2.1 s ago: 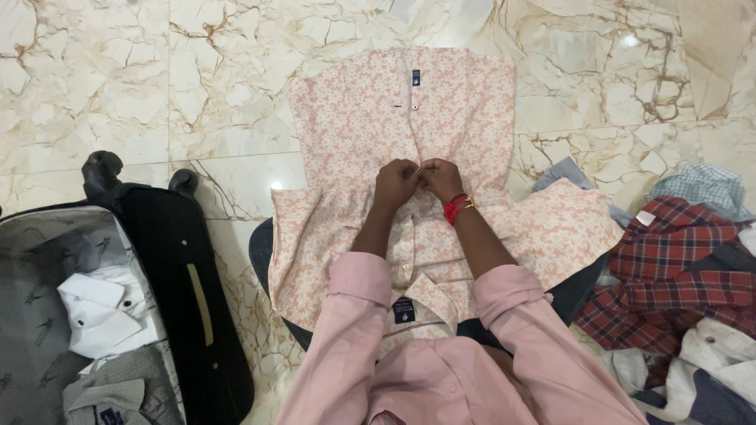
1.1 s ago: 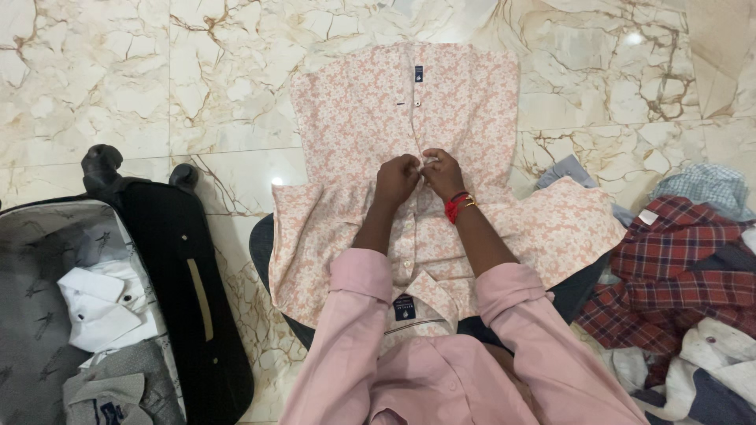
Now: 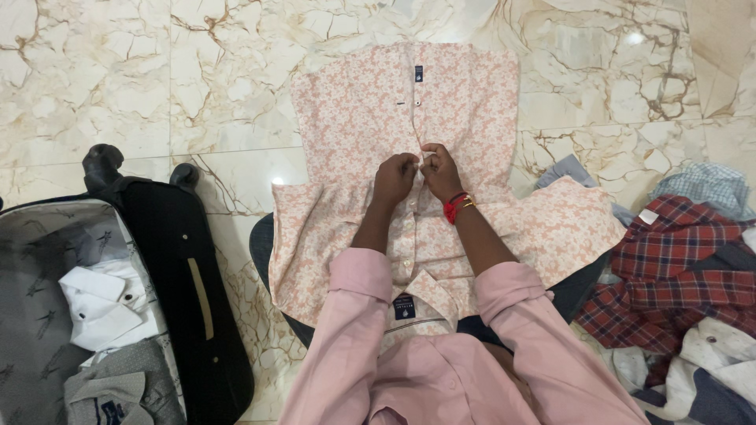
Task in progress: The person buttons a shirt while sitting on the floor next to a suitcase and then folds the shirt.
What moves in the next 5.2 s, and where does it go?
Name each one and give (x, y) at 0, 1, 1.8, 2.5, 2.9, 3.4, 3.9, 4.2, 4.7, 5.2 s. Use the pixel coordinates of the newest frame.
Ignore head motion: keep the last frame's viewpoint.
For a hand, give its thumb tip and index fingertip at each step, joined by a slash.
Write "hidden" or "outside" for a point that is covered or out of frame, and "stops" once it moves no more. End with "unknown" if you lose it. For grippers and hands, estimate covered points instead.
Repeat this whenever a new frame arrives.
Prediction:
left hand: (413, 166)/(415, 160) (412, 162)/(411, 160) (408, 174)/(408, 168) (414, 169)/(409, 163) (416, 164)/(407, 154) (403, 160)/(397, 156) (400, 145)/(397, 146) (415, 153)/(409, 152) stops
right hand: (422, 166)/(423, 150) (420, 165)/(421, 150) (423, 176)/(424, 170) (423, 170)/(423, 167) (420, 162)/(417, 153) (417, 164)/(421, 161) (423, 152)/(426, 150) stops

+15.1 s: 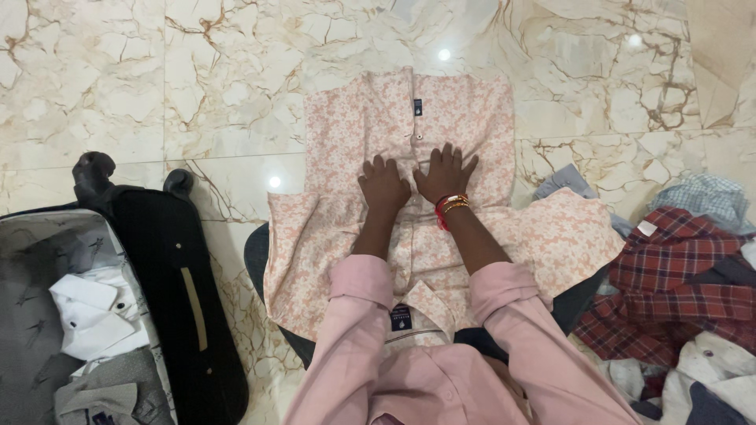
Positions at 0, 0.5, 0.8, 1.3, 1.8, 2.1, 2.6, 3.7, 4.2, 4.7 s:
left hand: (405, 181)/(392, 165) (408, 200)/(393, 193) (410, 173)/(399, 166) (413, 165)/(405, 161) (404, 154)/(403, 148) (408, 150)/(405, 146) (409, 152)/(406, 148) stops
right hand: (417, 172)/(438, 152) (419, 194)/(435, 172) (428, 178)/(438, 168) (426, 163)/(426, 162) (419, 162)/(423, 159) (421, 150)/(425, 147) (421, 156)/(422, 152) stops

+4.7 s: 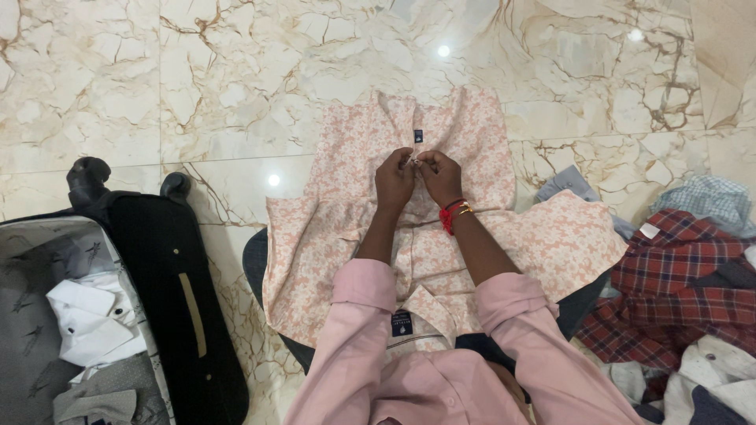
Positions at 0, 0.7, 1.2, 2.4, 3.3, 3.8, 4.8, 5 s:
right hand: (421, 162)/(419, 158) (422, 162)/(421, 159) (419, 162)/(419, 163) (422, 165)/(424, 155) (426, 162)/(431, 148) stops

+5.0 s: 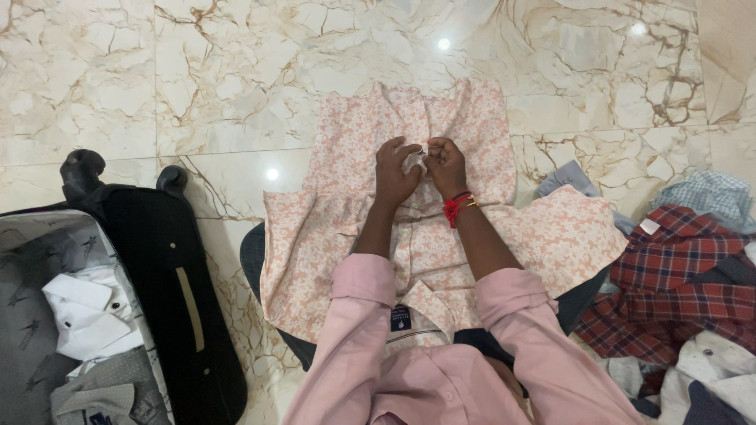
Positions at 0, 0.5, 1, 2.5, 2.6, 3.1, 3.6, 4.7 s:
pink floral shirt: (417, 215) (416, 215) (415, 213) (425, 262) (424, 260) (418, 255) (419, 249) (400, 81)
left hand: (417, 168)/(417, 148) (418, 168)/(417, 149) (416, 168)/(418, 145) (287, 324)/(271, 301) (286, 326)/(272, 302) (284, 327)/(280, 294) (258, 274)/(275, 249) (75, 34)/(113, 18)
right hand: (423, 157)/(428, 142) (424, 157)/(428, 143) (428, 156)/(430, 138) (567, 289)/(579, 263) (570, 289)/(580, 263) (605, 276)/(599, 255) (594, 269)/(595, 257) outside

